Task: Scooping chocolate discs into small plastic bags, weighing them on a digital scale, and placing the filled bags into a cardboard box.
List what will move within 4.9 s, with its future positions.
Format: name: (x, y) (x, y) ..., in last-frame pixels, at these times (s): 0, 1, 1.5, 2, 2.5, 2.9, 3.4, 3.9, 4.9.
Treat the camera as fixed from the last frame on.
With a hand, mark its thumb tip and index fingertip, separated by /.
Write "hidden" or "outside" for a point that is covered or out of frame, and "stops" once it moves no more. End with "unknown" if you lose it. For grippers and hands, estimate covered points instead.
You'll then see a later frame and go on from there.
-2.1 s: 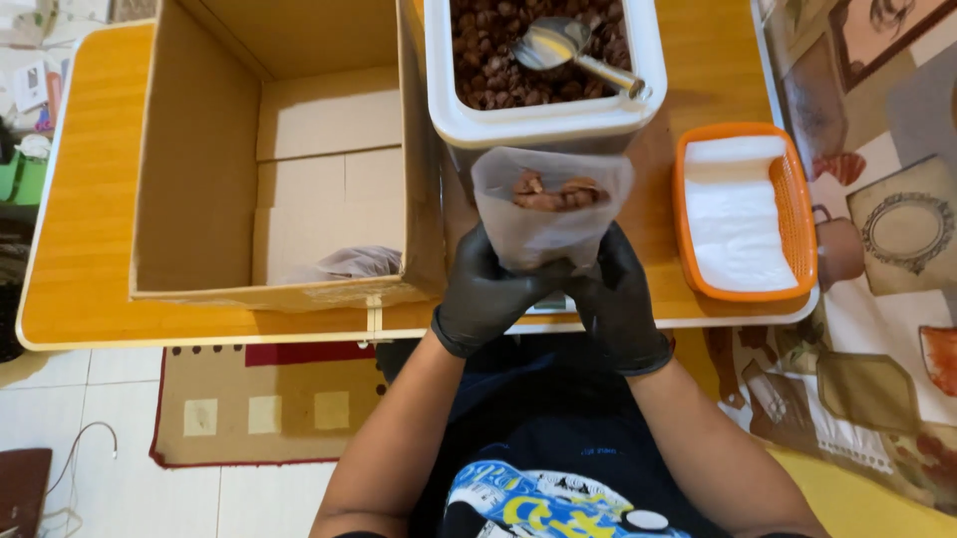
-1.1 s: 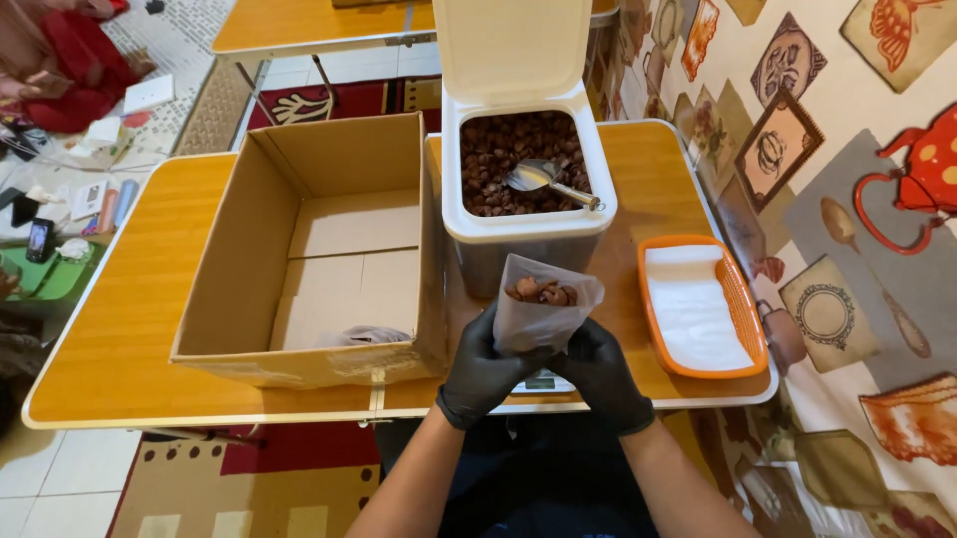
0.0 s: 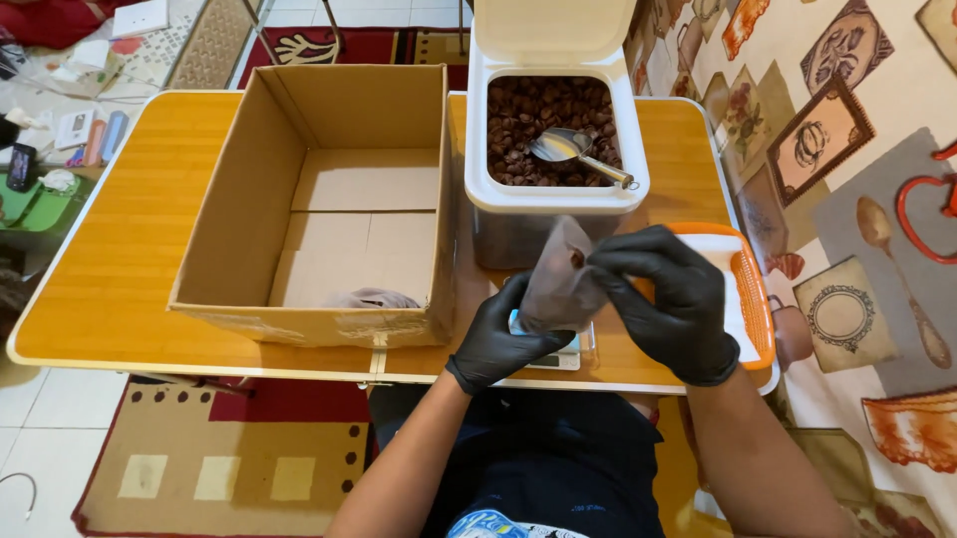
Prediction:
clear plastic bag of chocolate discs: (562, 281) (595, 284) (596, 281) (666, 299) (661, 312) (631, 310) (580, 316) (571, 277) (561, 297)
left hand: (565, 332)/(550, 274) (580, 348)/(571, 291) (566, 324)/(559, 288) (510, 391)/(517, 363) (512, 385)/(514, 358) (545, 343)/(535, 297) (563, 273)/(576, 264) (501, 252)/(510, 240) (499, 291)/(501, 289)
right hand: (592, 264)/(592, 262) (607, 240)/(614, 239) (627, 223)/(636, 221) (710, 252)/(733, 242) (719, 272)/(726, 258) (728, 316)/(694, 294) (596, 286)/(605, 245) (623, 324)/(636, 289) (611, 295)/(615, 284)

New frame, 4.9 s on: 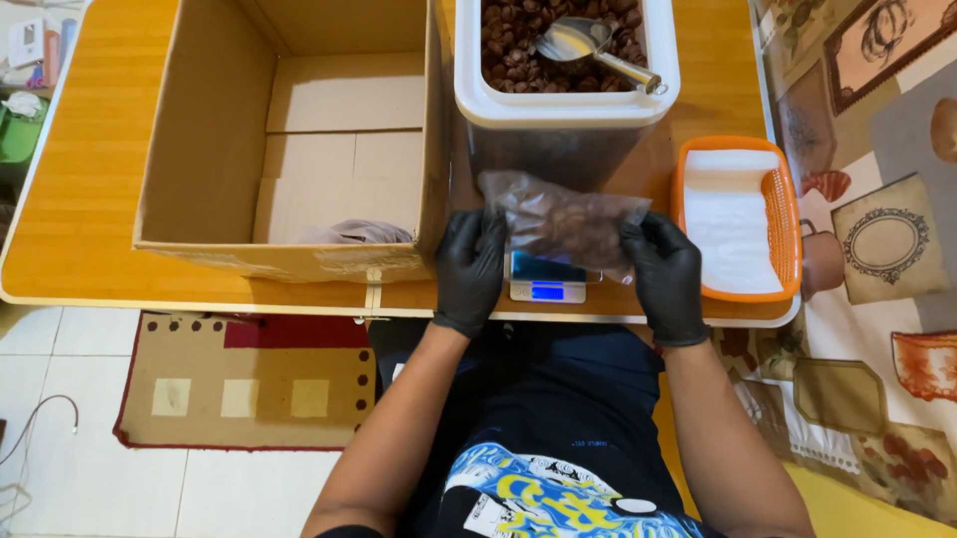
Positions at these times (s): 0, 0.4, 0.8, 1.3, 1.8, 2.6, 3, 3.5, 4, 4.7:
clear plastic bag of chocolate discs: (565, 224) (543, 238) (546, 237) (546, 237) (546, 237) (546, 237) (546, 237) (546, 237) (539, 239) (550, 221)
left hand: (495, 218)/(497, 216) (498, 243)/(494, 255) (484, 270)/(476, 257) (477, 290)/(477, 286) stops
right hand: (623, 221)/(628, 208) (593, 217)/(610, 208) (621, 242)/(630, 221) (635, 275)/(633, 259) (631, 274)/(631, 260) (630, 274)/(630, 259) (631, 273)/(629, 260) (635, 277)/(637, 261) (554, 274)/(547, 196) (569, 273)/(567, 184)

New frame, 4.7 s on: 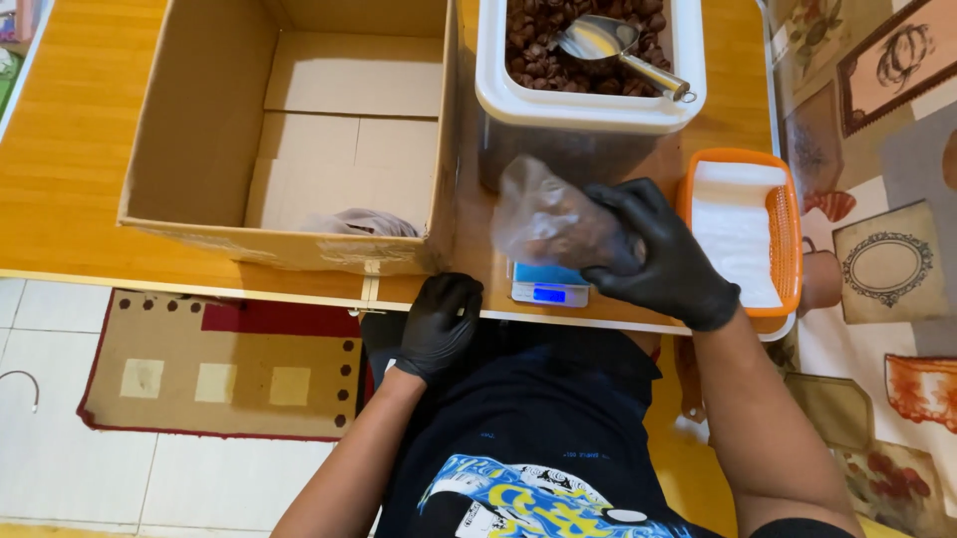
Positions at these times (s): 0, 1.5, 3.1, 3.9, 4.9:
clear plastic bag of chocolate discs: (562, 224) (587, 285) outside (809, 10) (619, 234)
left hand: (477, 293)/(480, 289) (586, 315)/(575, 250) (499, 294)/(491, 274) (502, 292)/(495, 279) (613, 305)/(569, 233)
right hand: (584, 280)/(588, 189) (591, 253)/(615, 193) outside outside (713, 222)/(687, 167)

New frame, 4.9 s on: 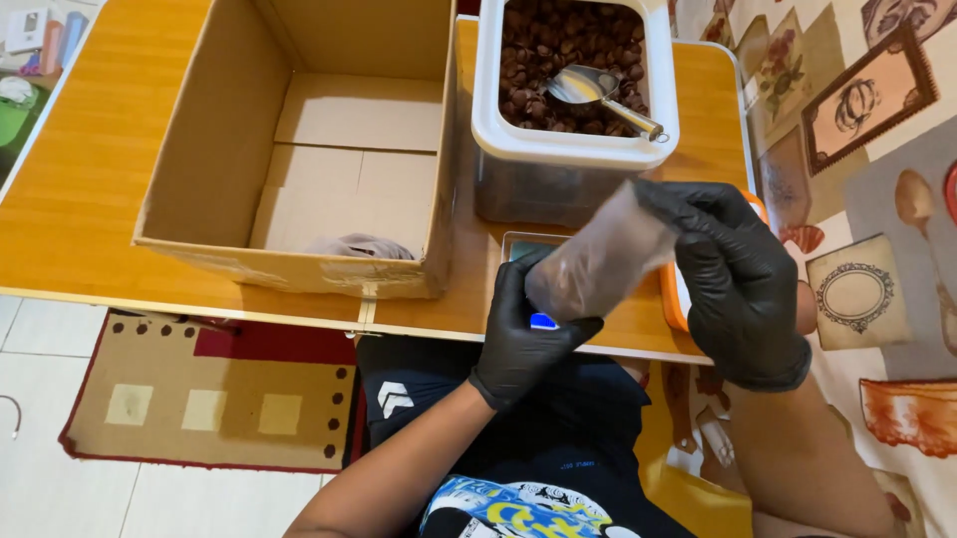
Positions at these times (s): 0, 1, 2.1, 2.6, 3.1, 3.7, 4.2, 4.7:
clear plastic bag of chocolate discs: (601, 257) (594, 268) (549, 263) (561, 264) (539, 268) stops
left hand: (595, 322)/(555, 255) (577, 335)/(547, 260) (564, 258)/(541, 241) (503, 268)/(504, 254) (492, 283)/(486, 267) (462, 333)/(458, 315) (525, 388)/(523, 372) (527, 393)/(520, 383)
right hand: (680, 245)/(657, 197) (652, 232)/(625, 215) (583, 325)/(598, 269) (606, 269)/(629, 233) (578, 258)/(604, 226) (601, 274)/(626, 242) (524, 398)/(521, 382) (526, 393)/(524, 389)

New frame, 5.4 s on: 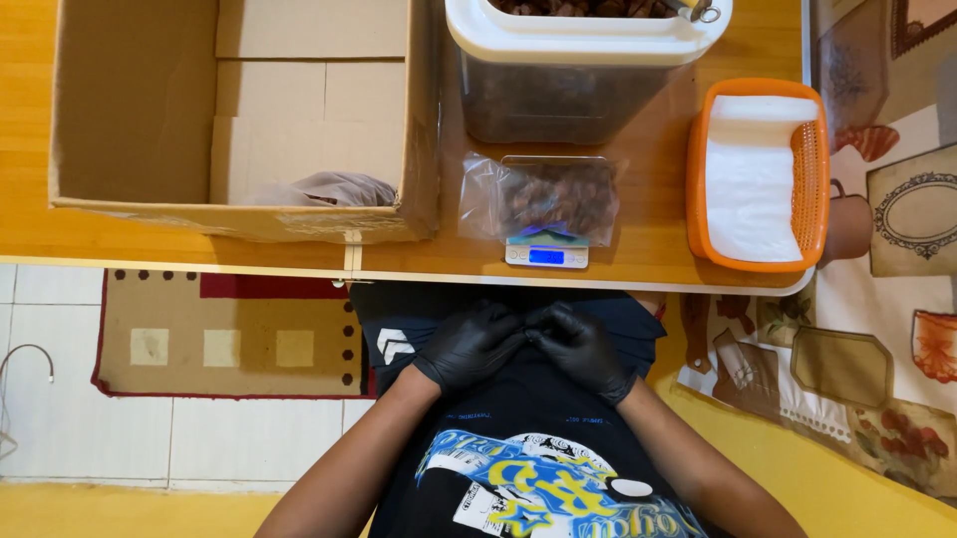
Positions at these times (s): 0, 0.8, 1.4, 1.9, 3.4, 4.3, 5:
clear plastic bag of chocolate discs: (543, 200) (543, 200) (543, 200) (526, 204) (257, 61) (283, 83) (288, 121)
left hand: (527, 336)/(519, 331) (526, 335)/(520, 332) (517, 326)/(513, 326) (513, 337)/(510, 336) (180, 38)/(170, 51) (254, 152)/(245, 190) (220, 124)/(255, 123)
right hand: (524, 333)/(526, 324) (525, 333)/(524, 322) (556, 277)/(564, 222) (537, 238)/(527, 175) (340, 62)/outside (327, 60)/(314, 65) (275, 148)/(319, 130)

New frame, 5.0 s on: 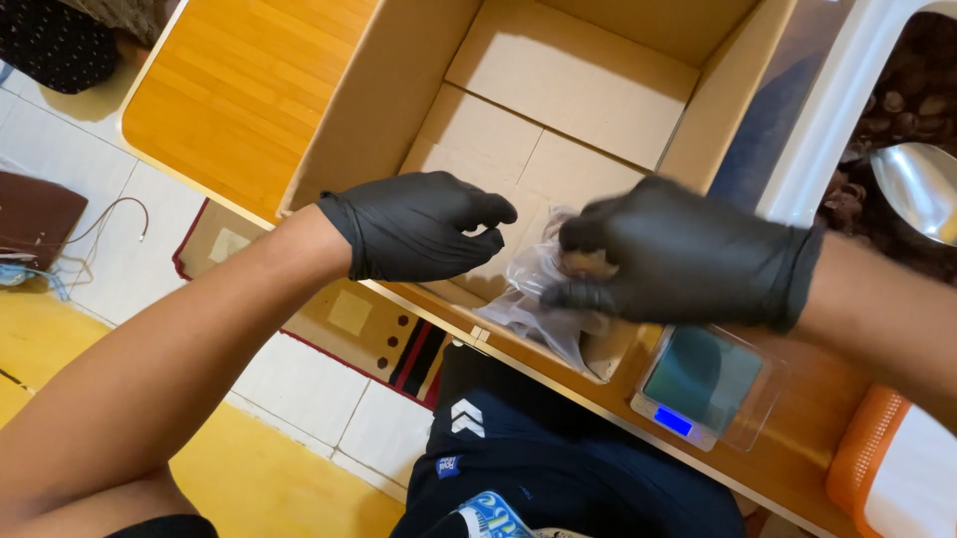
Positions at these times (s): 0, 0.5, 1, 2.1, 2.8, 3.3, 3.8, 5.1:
clear plastic bag of chocolate discs: (556, 257) (554, 243) (568, 247) (577, 263) (592, 280) (605, 289) stops
left hand: (499, 240)/(512, 227) (509, 273)/(501, 234) (509, 261)/(492, 240) (543, 248)/(524, 249) (531, 251)/(488, 268) (619, 339)/(600, 345) outside outside
right hand: (545, 295)/(581, 279) (584, 235)/(584, 220) (561, 226)/(553, 194) (605, 193)/(542, 210) (595, 215)/(534, 204) (761, 208)/(689, 120) outside outside

